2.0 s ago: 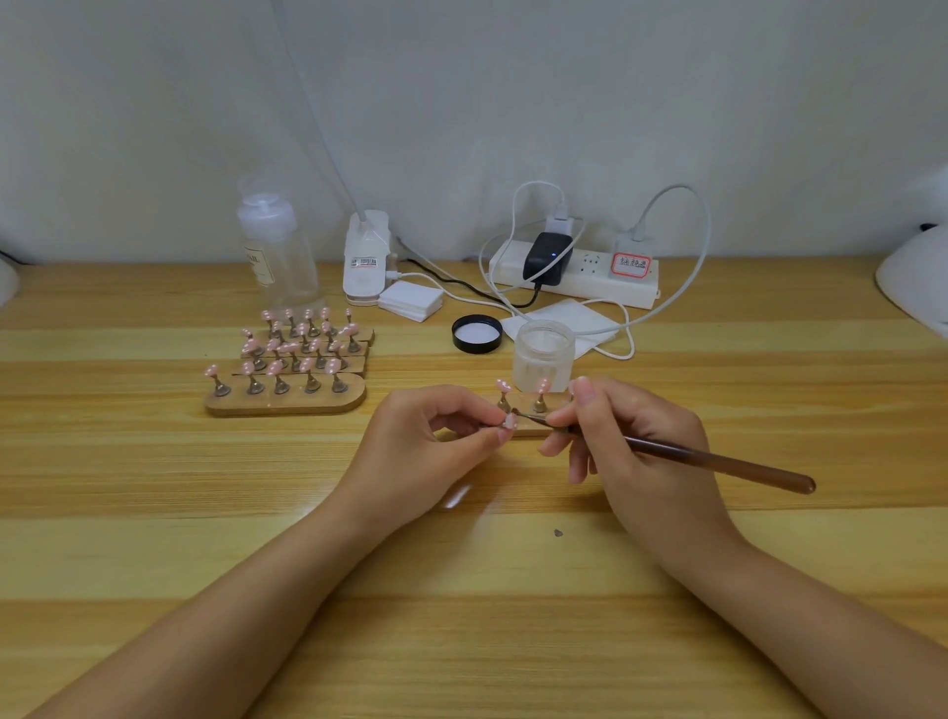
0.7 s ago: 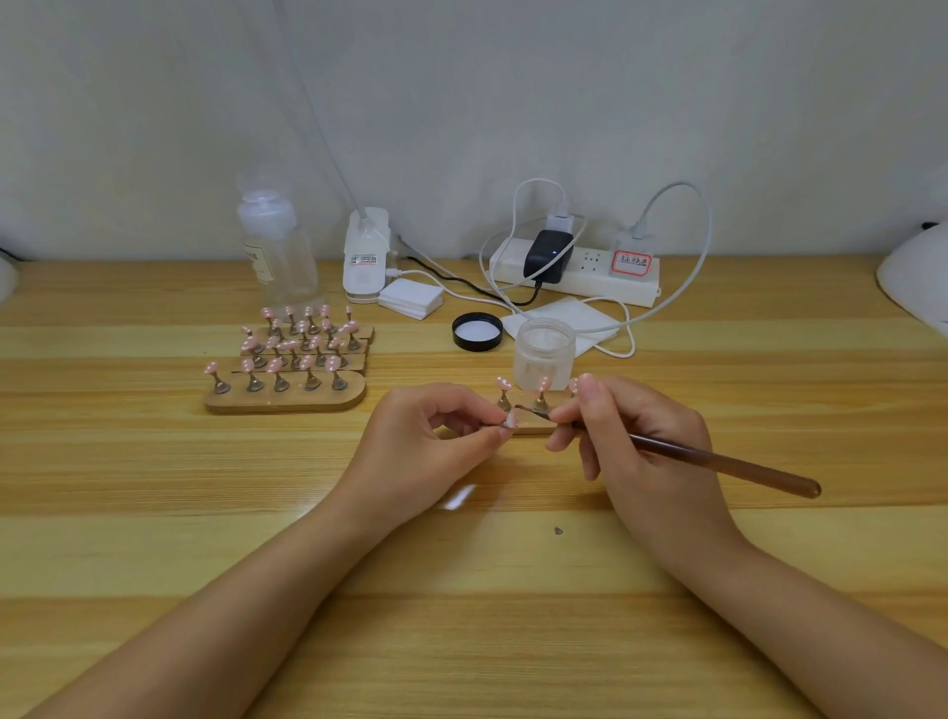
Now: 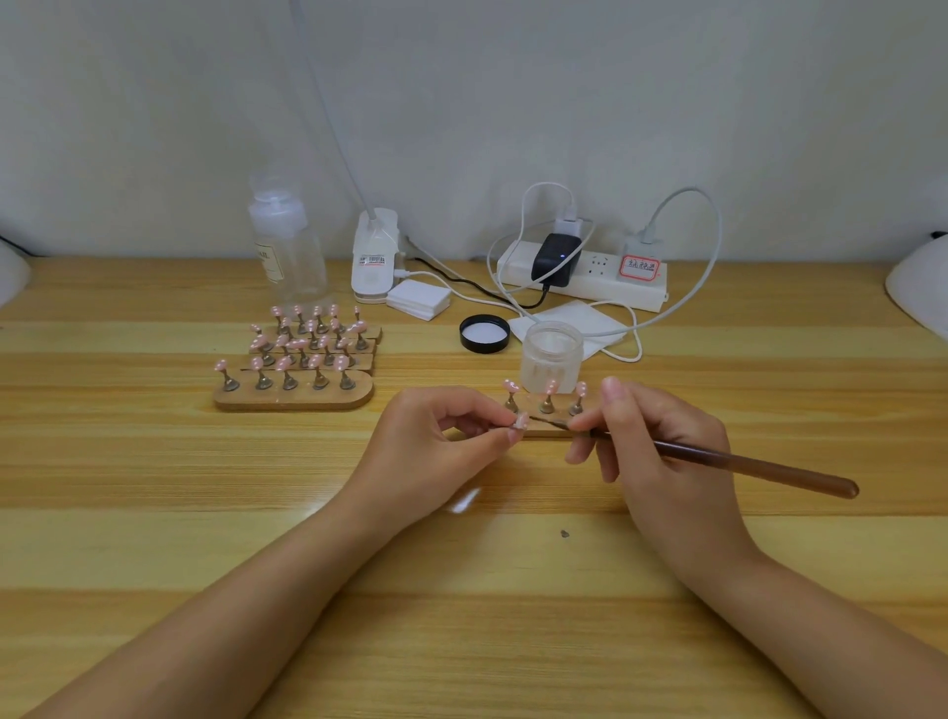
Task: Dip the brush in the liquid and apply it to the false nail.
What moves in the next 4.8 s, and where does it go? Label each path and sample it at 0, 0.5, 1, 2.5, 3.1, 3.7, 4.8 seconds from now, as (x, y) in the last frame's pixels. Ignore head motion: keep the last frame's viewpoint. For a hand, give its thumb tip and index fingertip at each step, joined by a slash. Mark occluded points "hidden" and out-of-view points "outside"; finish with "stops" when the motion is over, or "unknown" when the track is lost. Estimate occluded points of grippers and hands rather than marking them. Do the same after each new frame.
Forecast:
brown-handled nail brush: (693, 455) (682, 458) (699, 459) (627, 260) (668, 265) (731, 329) (705, 428)
pink false nail on metal stand: (517, 424) (515, 415) (501, 401) (489, 400) stops
pink false nail on metal stand: (511, 394) (511, 394) (511, 394) (515, 389) (529, 389) stops
left hand: (525, 433)/(530, 425) (516, 424)/(538, 409) (513, 411)/(523, 387) (534, 402)/(526, 396) (527, 394)/(536, 391) (534, 402)/(553, 370) (530, 408)/(546, 389)
right hand: (607, 382)/(568, 433) (595, 385)/(558, 423) (606, 389)/(567, 439) (552, 250)/(588, 298) (605, 239)/(633, 283) (671, 259)/(631, 310) (646, 351)/(585, 393)

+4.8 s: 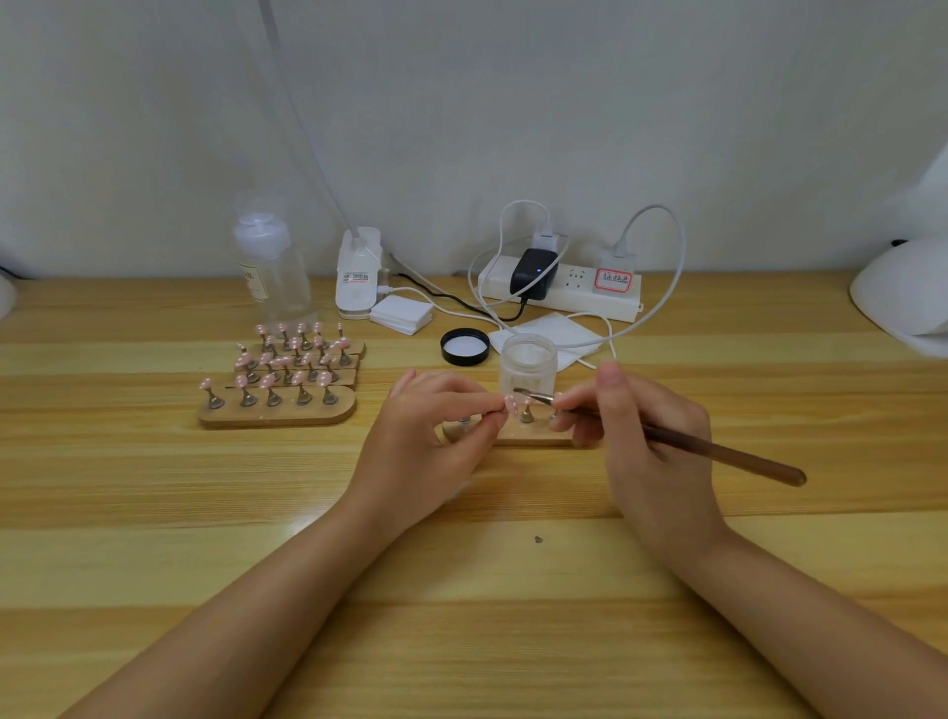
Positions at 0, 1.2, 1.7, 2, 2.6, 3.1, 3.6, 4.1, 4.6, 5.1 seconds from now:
brown-handled nail brush: (661, 434) (644, 439) (658, 442) (660, 446) (646, 454) (654, 447) (656, 452) (651, 456) (639, 457) (633, 450)
right hand: (605, 363)/(551, 403) (592, 372)/(537, 413) (605, 370)/(545, 413) (606, 380)/(547, 435) (592, 378)/(541, 411) (588, 378)/(544, 405) (591, 383)/(541, 421) (585, 389)/(532, 431) (575, 383)/(531, 417) (575, 382)/(528, 410)

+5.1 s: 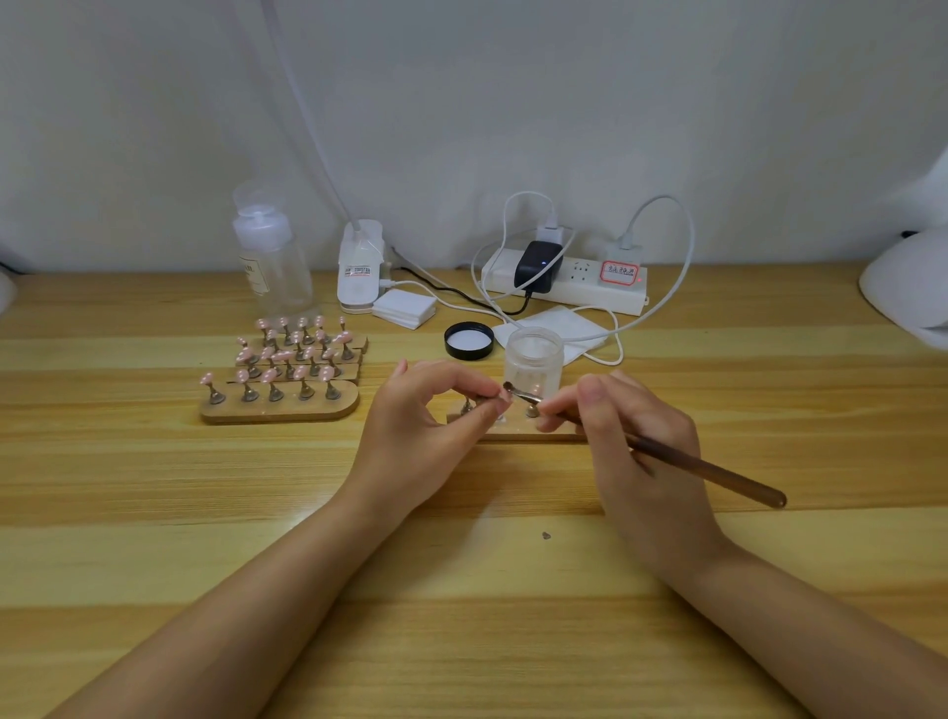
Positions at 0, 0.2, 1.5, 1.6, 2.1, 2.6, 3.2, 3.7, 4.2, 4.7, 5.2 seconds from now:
brown-handled nail brush: (646, 445) (656, 450) (655, 453) (668, 461) (639, 455) (656, 464) (655, 469) (649, 467) (636, 454) stops
left hand: (512, 398)/(511, 396) (509, 399)/(511, 394) (512, 401)/(515, 394) (516, 399)/(517, 389) (515, 399)/(527, 378) (511, 397)/(522, 365) (512, 399)/(521, 362) (512, 398)/(524, 361) (508, 401)/(525, 381) (513, 399)/(531, 376) (509, 404)/(526, 390)
right hand: (585, 375)/(537, 404) (593, 376)/(539, 415) (585, 385)/(535, 428) (586, 387)/(544, 442) (560, 389)/(542, 403) (586, 387)/(543, 425) (582, 389)/(542, 430) (576, 386)/(537, 427) (576, 376)/(536, 410) (582, 375)/(546, 403) (576, 378)/(540, 403)

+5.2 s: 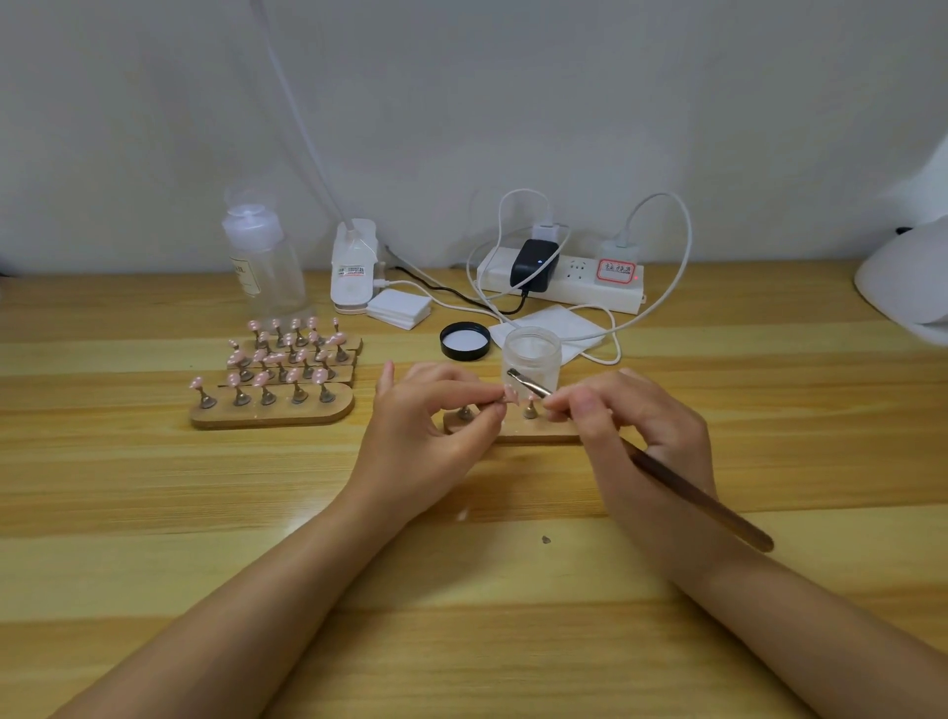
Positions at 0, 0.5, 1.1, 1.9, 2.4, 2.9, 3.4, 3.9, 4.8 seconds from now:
brown-handled nail brush: (641, 460) (635, 457) (660, 462) (647, 452) (652, 455) (691, 443) (689, 428) (679, 423) (587, 441)
pink false nail on metal stand: (507, 396) (504, 386) (503, 394) (500, 394) (500, 396) (502, 384) (504, 398) (491, 400) (485, 406)
left hand: (507, 405)/(524, 392) (511, 404)/(528, 387) (508, 402)/(522, 384) (516, 406)/(524, 390) (518, 404)/(525, 390) (509, 394)/(519, 370) (511, 402)/(498, 342) (508, 407)/(492, 352) (507, 441)/(488, 336)
right hand: (576, 380)/(539, 405) (570, 380)/(535, 407) (599, 376)/(551, 422) (599, 371)/(540, 412) (602, 371)/(542, 415) (652, 366)/(579, 408) (656, 359)/(585, 393) (636, 354)/(576, 395) (520, 385)/(510, 423)

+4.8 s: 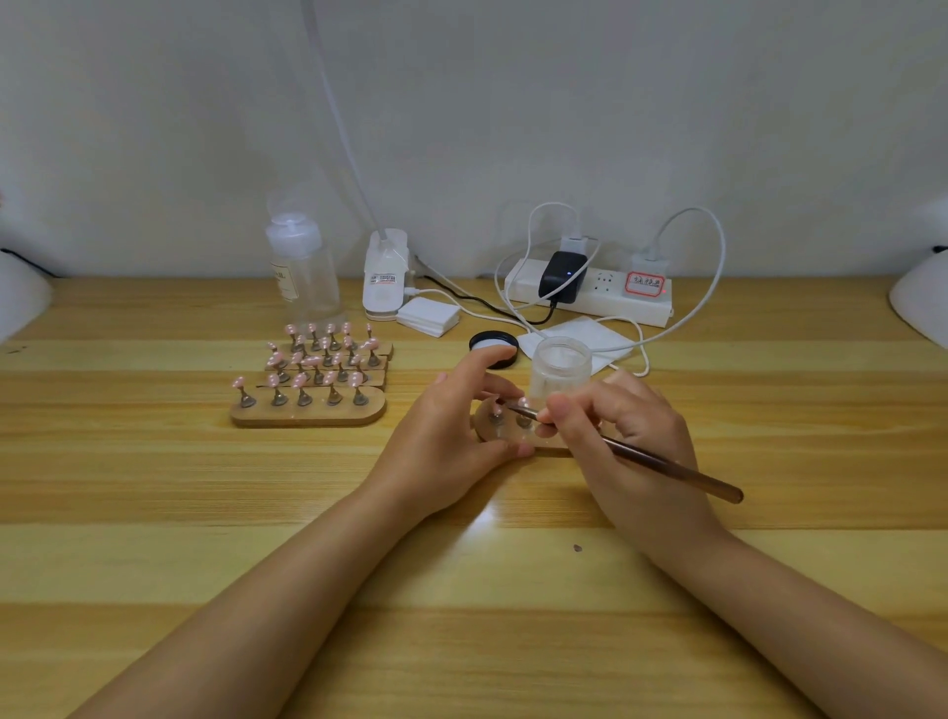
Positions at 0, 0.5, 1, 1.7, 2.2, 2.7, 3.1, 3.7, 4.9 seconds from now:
brown-handled nail brush: (622, 449) (621, 455) (740, 409) (639, 298) (665, 289) (705, 302) (705, 395) (675, 460) (681, 447)
pink false nail on metal stand: (567, 410) (567, 410) (567, 410) (558, 406) (559, 396) (534, 369) (544, 383) (545, 381) (544, 390)
left hand: (537, 448)/(521, 344) (538, 446)/(524, 345) (537, 452)/(531, 384) (565, 420)/(567, 410) (564, 401)/(561, 401) (536, 384)/(548, 367) (540, 396)/(555, 379) (546, 395)/(554, 381) (526, 402)/(542, 394)
right hand: (557, 392)/(543, 430) (556, 396)/(537, 430) (703, 338)/(651, 373) (563, 296)/(607, 322) (596, 284)/(632, 307) (633, 288)/(670, 315) (617, 343)/(612, 352) (576, 397)/(570, 406) (603, 378)/(568, 397)

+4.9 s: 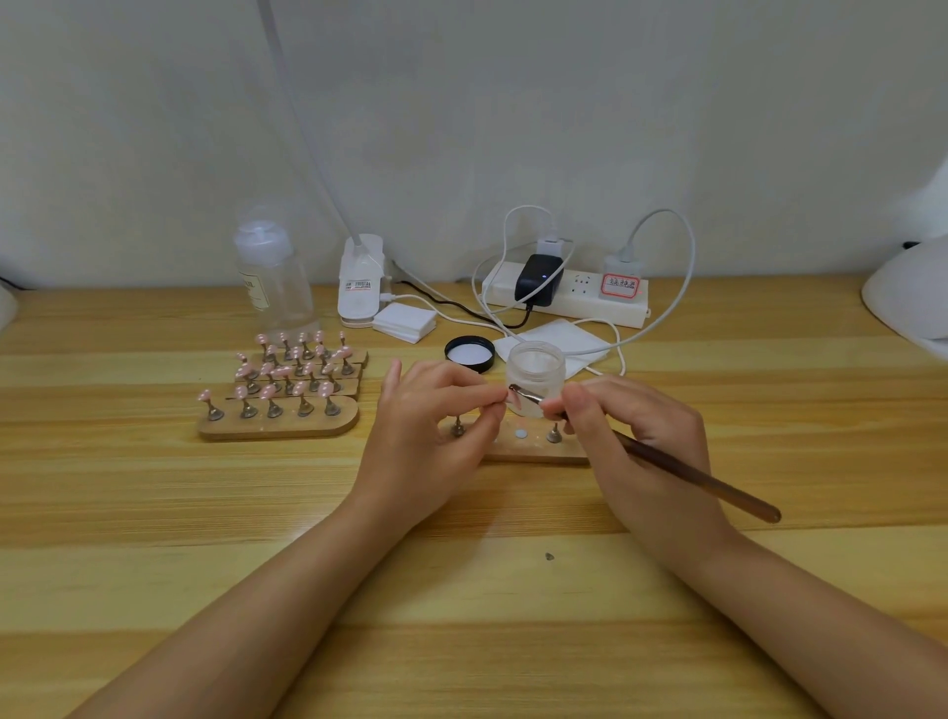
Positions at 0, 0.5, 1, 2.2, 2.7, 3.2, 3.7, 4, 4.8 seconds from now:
brown-handled nail brush: (646, 452) (696, 437) (657, 385) (683, 407) (660, 414) (657, 407) (654, 409) (677, 415) (662, 413)
left hand: (498, 408)/(513, 400) (502, 405)/(515, 393) (512, 411)/(524, 378) (508, 403)/(520, 383) (516, 405)/(523, 381) (512, 404)/(520, 378) (516, 406)/(524, 379) (510, 403)/(521, 385) (507, 405)/(523, 391)
right hand: (568, 384)/(535, 404) (578, 366)/(571, 406) (580, 342)/(583, 381) (575, 362)/(568, 406) (558, 376)/(551, 421) (565, 364)/(551, 406) (562, 361)/(548, 399) (569, 357)/(564, 409) (562, 350)/(555, 389)

